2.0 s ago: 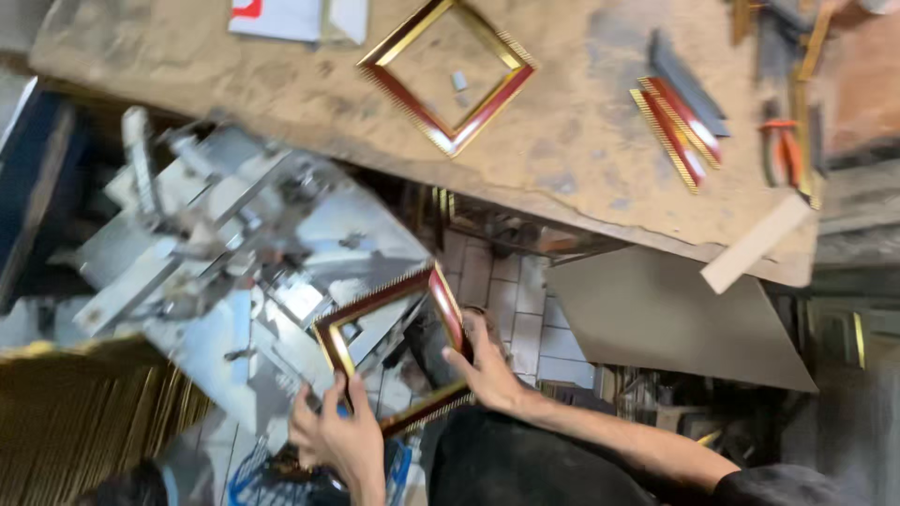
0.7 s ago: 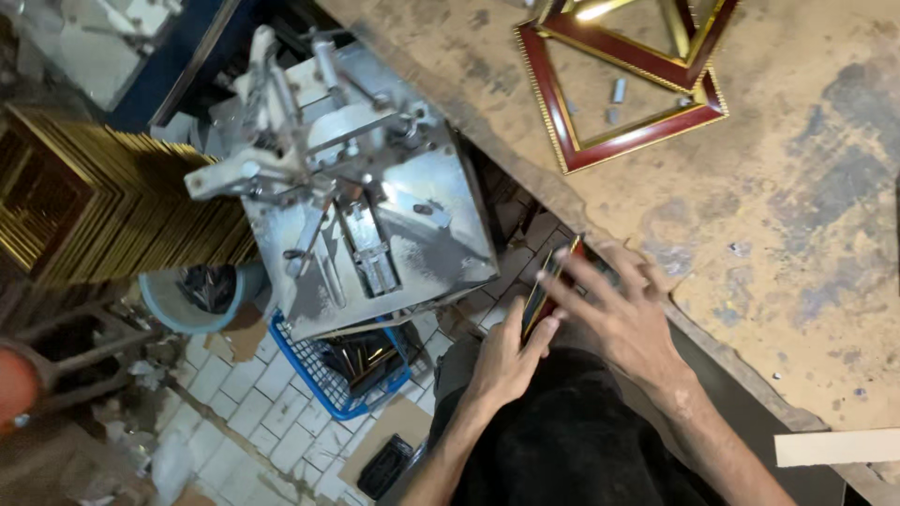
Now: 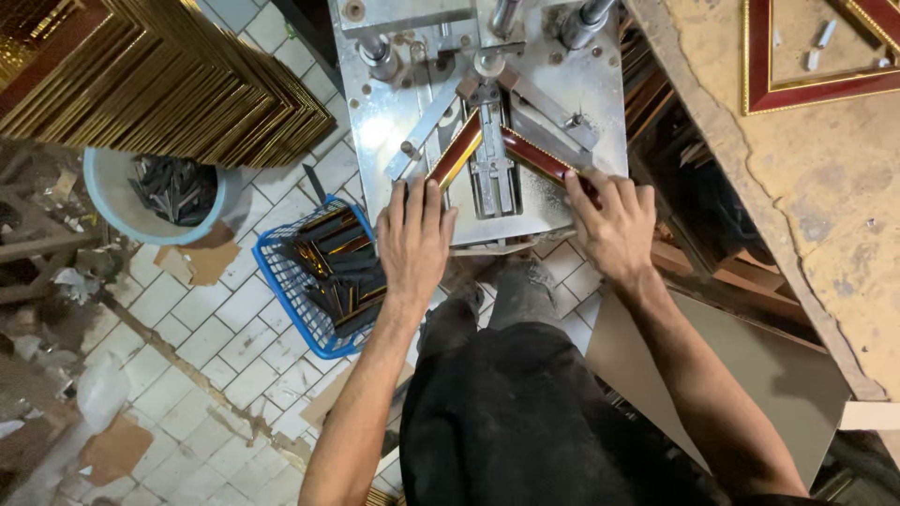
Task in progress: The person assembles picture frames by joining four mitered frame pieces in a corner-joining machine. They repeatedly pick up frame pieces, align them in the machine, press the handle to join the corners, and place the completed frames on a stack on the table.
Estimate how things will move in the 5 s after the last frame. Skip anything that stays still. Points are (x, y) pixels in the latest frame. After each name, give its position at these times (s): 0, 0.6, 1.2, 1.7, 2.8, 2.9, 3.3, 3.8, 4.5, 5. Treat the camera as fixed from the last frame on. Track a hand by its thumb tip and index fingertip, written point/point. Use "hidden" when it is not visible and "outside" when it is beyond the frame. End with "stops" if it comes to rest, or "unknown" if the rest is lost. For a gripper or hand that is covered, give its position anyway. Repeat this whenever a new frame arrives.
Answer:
mitered red and gold frame piece: (450, 159) (457, 126) (453, 140) (439, 143) (439, 143) (439, 143) (439, 143) (439, 143) (439, 143) hidden
mitered red and gold frame piece: (546, 159) (529, 124) (524, 124) (540, 130) (540, 130) (540, 130) (540, 130) (540, 130) (540, 130) hidden
mitered red and gold frame piece: outside outside outside outside (630, 252) (562, 310) (386, 250) (454, 151) (455, 120) (462, 165)
mitered red and gold frame piece: outside outside outside outside (633, 219) (575, 257) (536, 153) (547, 170) (529, 124) (552, 163)
left hand: (442, 205)/(430, 183) (451, 169)/(440, 145) (442, 169)/(432, 152) (353, 168)/(330, 161) (590, 240)/(591, 229) (551, 268)/(557, 264) (393, 273)/(396, 258) (434, 189)/(430, 169) (454, 159)/(445, 142) (504, 221)/(507, 191)
right hand: (579, 202)/(576, 176) (531, 158)/(532, 131) (520, 157)/(532, 137) (791, 176)/(870, 148) (621, 264)/(620, 228) (578, 304)/(565, 267) (565, 174)/(560, 137) (561, 201)/(564, 181) (535, 153)/(542, 132) (529, 173)/(534, 153)

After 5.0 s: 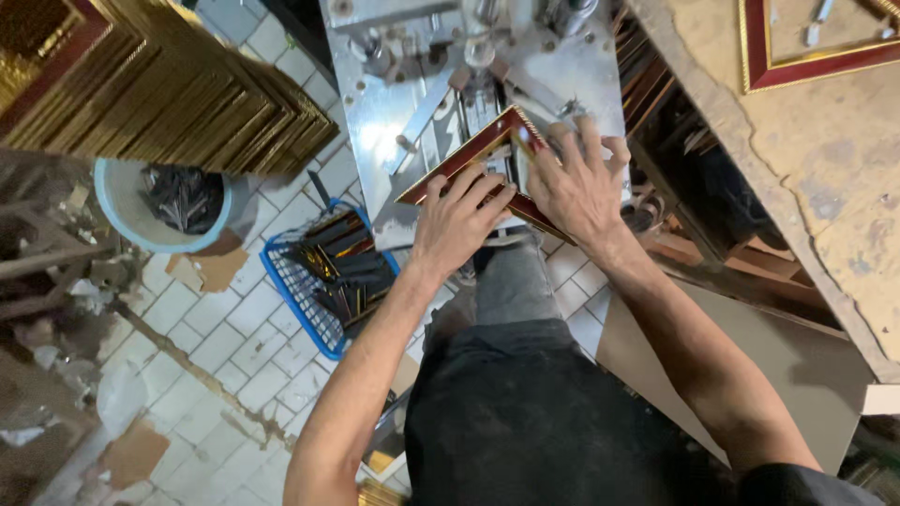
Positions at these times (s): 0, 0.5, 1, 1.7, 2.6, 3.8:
red and gold picture frame: hidden (493, 174) (493, 178) (505, 219) (485, 182) outside
left hand: (504, 214)/(506, 184) (442, 167)/(424, 161) (457, 148)/(442, 131) (437, 227)/(414, 202) (443, 158)/(428, 134) (501, 200)/(481, 182)
right hand: (526, 163)/(530, 143) (549, 149)/(554, 129) (528, 142)/(535, 117) (552, 181)/(570, 166) (516, 172)/(523, 141) (767, 62)/(772, 13)

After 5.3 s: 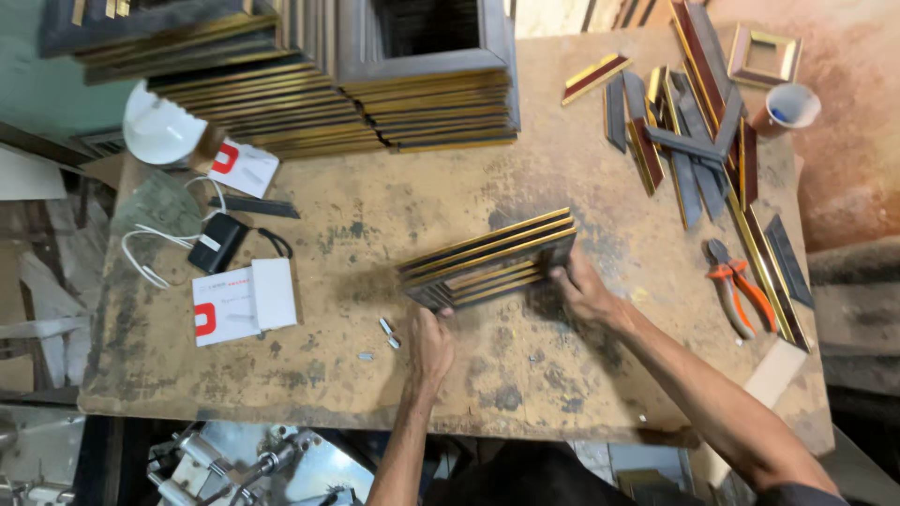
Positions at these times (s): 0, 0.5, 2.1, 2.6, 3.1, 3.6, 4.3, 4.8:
red and gold picture frame: (488, 259) outside hidden hidden hidden hidden hidden hidden
red and gold picture frame: (487, 247) outside hidden hidden hidden hidden hidden hidden
red and gold picture frame: (491, 271) outside hidden hidden hidden hidden hidden hidden
left hand: (441, 315)/(442, 301) (382, 8)/(380, 41) outside outside outside outside outside outside
right hand: (541, 258)/(538, 233) outside (473, 279)/(461, 278) outside outside outside outside outside

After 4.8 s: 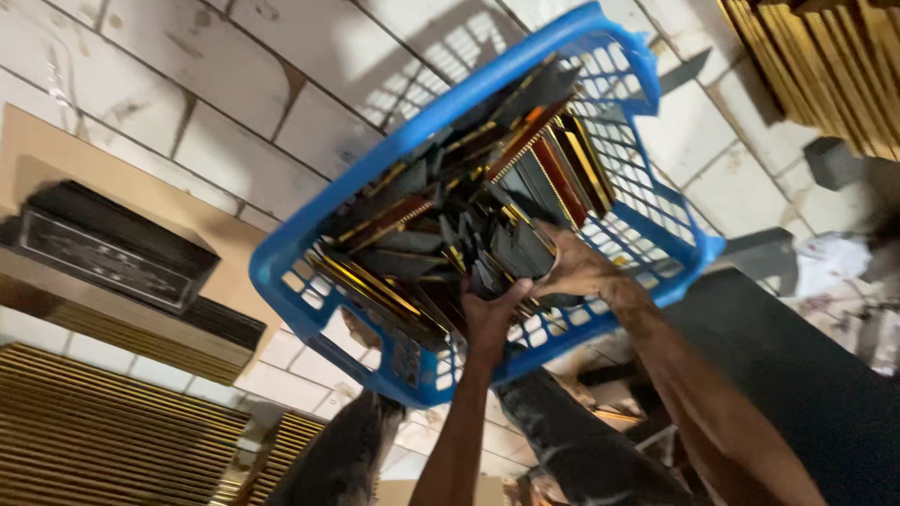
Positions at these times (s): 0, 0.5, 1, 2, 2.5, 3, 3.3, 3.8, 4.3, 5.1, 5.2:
bundle of mitered frame pieces: (503, 250) (547, 390) outside outside outside outside outside outside outside hidden hidden
left hand: (532, 271)/(500, 246) (576, 449)/(511, 363) outside outside outside outside outside outside outside outside outside
right hand: (523, 298)/(529, 219) (554, 465)/(574, 330) unknown

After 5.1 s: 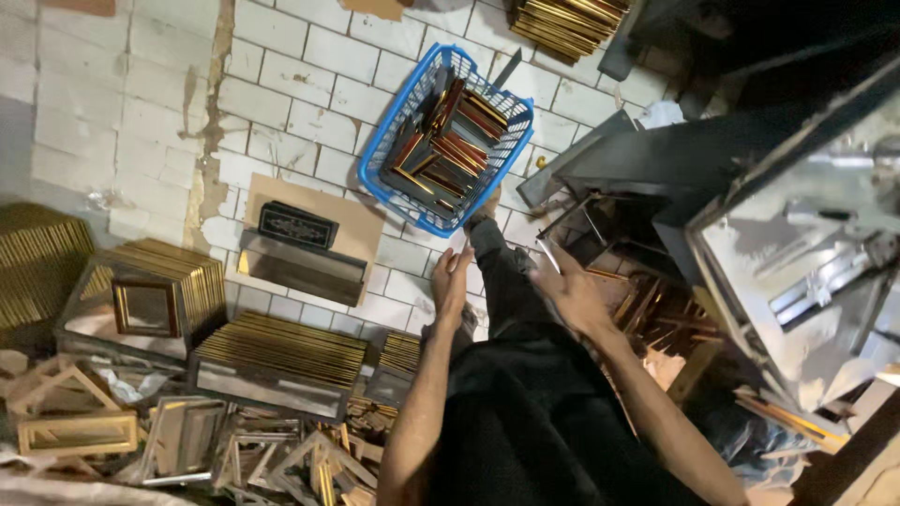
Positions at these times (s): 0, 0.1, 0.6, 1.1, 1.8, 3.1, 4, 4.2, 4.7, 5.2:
bundle of mitered frame pieces: (460, 152) (460, 152) (460, 152) (462, 162) (472, 167) (465, 169) stops
left hand: (471, 243)/(453, 243) (466, 220)/(444, 226) (462, 149)/(448, 160) (454, 156)/(424, 186) (450, 158)/(425, 192) (445, 153)/(431, 193) (447, 162)/(431, 181) (456, 153)/(438, 174) (461, 150)/(439, 166) (466, 157)/(458, 164)
right hand: (533, 272)/(553, 240) (497, 218)/(524, 191) (461, 139)/(485, 103) (451, 166)/(475, 119) (471, 171)/(490, 126) (460, 174)/(475, 136) (465, 183)/(479, 141) (466, 174)/(478, 137) (485, 190)/(473, 164) (469, 188)/(457, 166)

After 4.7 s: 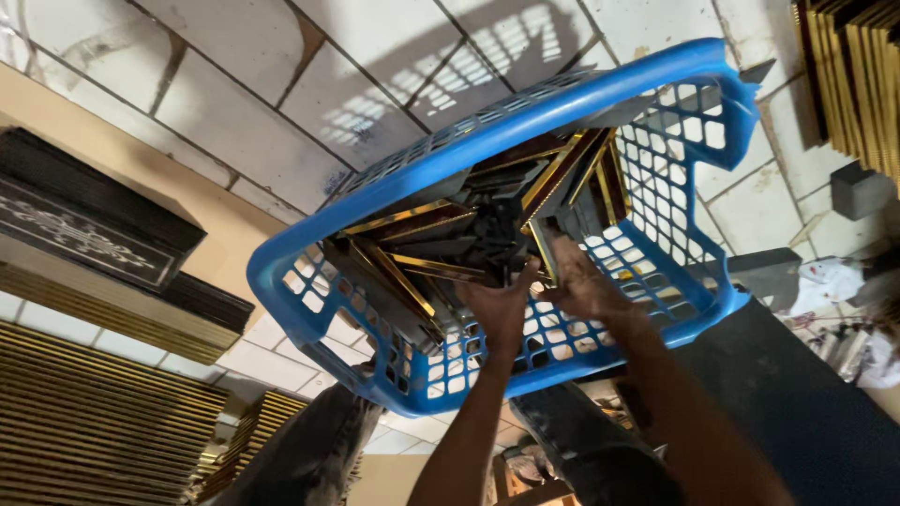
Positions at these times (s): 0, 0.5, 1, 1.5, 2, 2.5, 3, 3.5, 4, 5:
bundle of mitered frame pieces: (506, 239) (507, 240) (508, 243) (493, 278) (531, 346) outside outside outside outside outside
left hand: (544, 246)/(476, 230) (544, 257)/(516, 245) (540, 264)/(517, 250) (529, 302)/(474, 269) (589, 411)/(500, 342) outside unknown
right hand: (531, 296)/(534, 230) (509, 289)/(506, 224) (524, 297)/(506, 217) (549, 342)/(495, 253) (554, 413)/(564, 306) outside outside outside outside outside

